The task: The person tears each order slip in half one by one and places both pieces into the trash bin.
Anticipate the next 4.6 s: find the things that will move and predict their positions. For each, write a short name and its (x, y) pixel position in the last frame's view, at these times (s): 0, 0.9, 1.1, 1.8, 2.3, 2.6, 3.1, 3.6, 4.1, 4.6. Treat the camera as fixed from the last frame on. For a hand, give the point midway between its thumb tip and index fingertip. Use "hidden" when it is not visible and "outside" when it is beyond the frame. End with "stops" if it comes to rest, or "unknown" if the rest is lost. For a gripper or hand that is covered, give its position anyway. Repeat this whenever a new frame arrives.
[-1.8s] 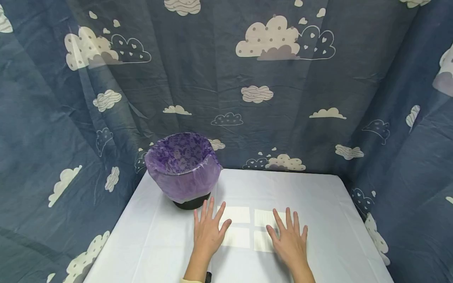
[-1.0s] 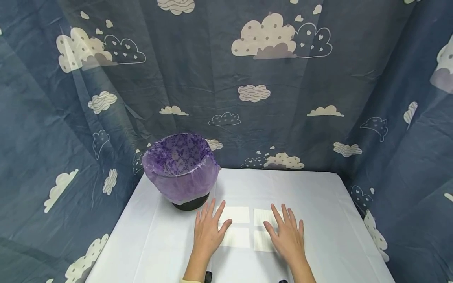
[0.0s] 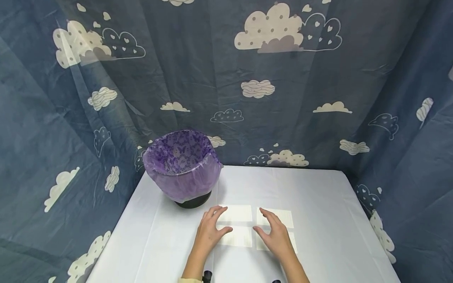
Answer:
left hand: (236, 217) (238, 226) (240, 227) (241, 229) (241, 230) (241, 230) (241, 231) (241, 233) (244, 226) (249, 222)
right hand: (263, 217) (251, 226) (248, 227) (245, 229) (244, 231) (244, 232) (243, 233) (243, 230) (246, 228) (250, 223)

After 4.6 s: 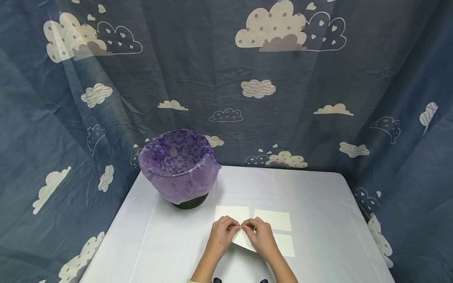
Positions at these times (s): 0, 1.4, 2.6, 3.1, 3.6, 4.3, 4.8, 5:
cream paper order slip: (241, 238) (242, 236) (244, 232) (246, 232) (247, 231) (253, 233) (243, 223) (238, 213)
left hand: (247, 225) (247, 224) (245, 221) (244, 222) (241, 221) (234, 218) (227, 211) (221, 202)
right hand: (248, 225) (250, 223) (256, 221) (258, 219) (261, 218) (263, 217) (253, 206) (247, 197)

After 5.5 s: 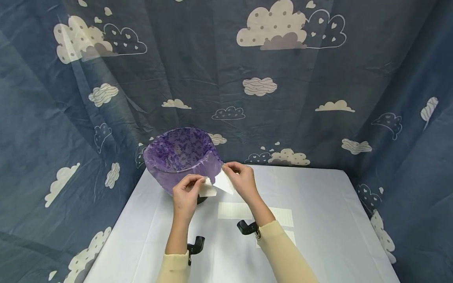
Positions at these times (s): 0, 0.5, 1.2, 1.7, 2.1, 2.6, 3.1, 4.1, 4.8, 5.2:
cream paper order slip: (218, 184) (200, 163) (189, 154) (188, 151) (192, 150) hidden hidden hidden hidden hidden
left hand: (211, 178) (195, 158) (185, 149) (185, 148) (185, 147) (189, 147) (213, 150) (243, 179) (258, 202) (267, 215)
right hand: (230, 167) (210, 146) (198, 137) (199, 139) (201, 139) (204, 139) (226, 145) (264, 187) (282, 208) (285, 221)

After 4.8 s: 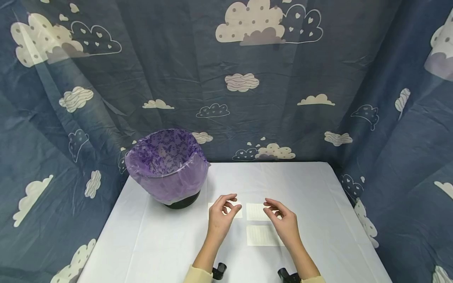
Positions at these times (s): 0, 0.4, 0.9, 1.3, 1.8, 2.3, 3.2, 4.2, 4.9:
cream paper order slip: (263, 236) (263, 236) (263, 236) (263, 236) (263, 236) (269, 235) (271, 237) (242, 219) (229, 210)
left hand: (246, 199) (256, 211) (264, 224) (269, 229) (271, 232) (272, 232) (271, 230) (250, 209) (242, 197)
right hand: (270, 203) (274, 216) (276, 227) (276, 229) (277, 230) (276, 229) (274, 228) (252, 209) (243, 197)

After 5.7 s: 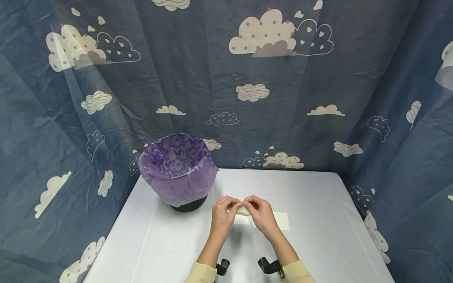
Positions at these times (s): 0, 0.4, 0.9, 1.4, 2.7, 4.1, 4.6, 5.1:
cream paper order slip: (243, 211) (244, 210) (246, 210) (246, 209) (244, 208) (230, 203) (229, 203) (223, 181)
left hand: (248, 203) (248, 203) (249, 204) (247, 203) (243, 203) (228, 197) (227, 195) (217, 175)
right hand: (250, 202) (251, 202) (253, 200) (256, 199) (261, 200) (269, 201) (263, 196) (244, 171)

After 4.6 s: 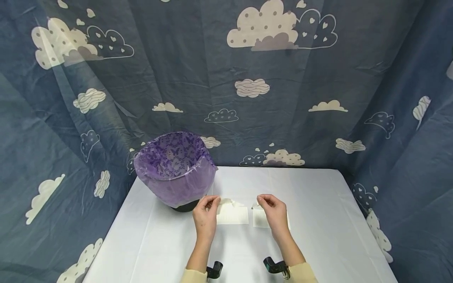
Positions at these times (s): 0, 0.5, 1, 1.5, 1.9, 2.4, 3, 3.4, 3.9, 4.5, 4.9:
cream paper order slip: (229, 204) (222, 183) (195, 165) (177, 162) (177, 162) (182, 171) stops
left hand: (226, 196) (216, 176) (188, 161) (172, 161) (175, 159) (173, 157) (192, 164) (221, 177) (231, 196) (234, 206) (236, 208)
right hand: (264, 196) (244, 171) (213, 154) (195, 156) (193, 157) (198, 155) (218, 153) (239, 165) (245, 190) (245, 205) (242, 207)

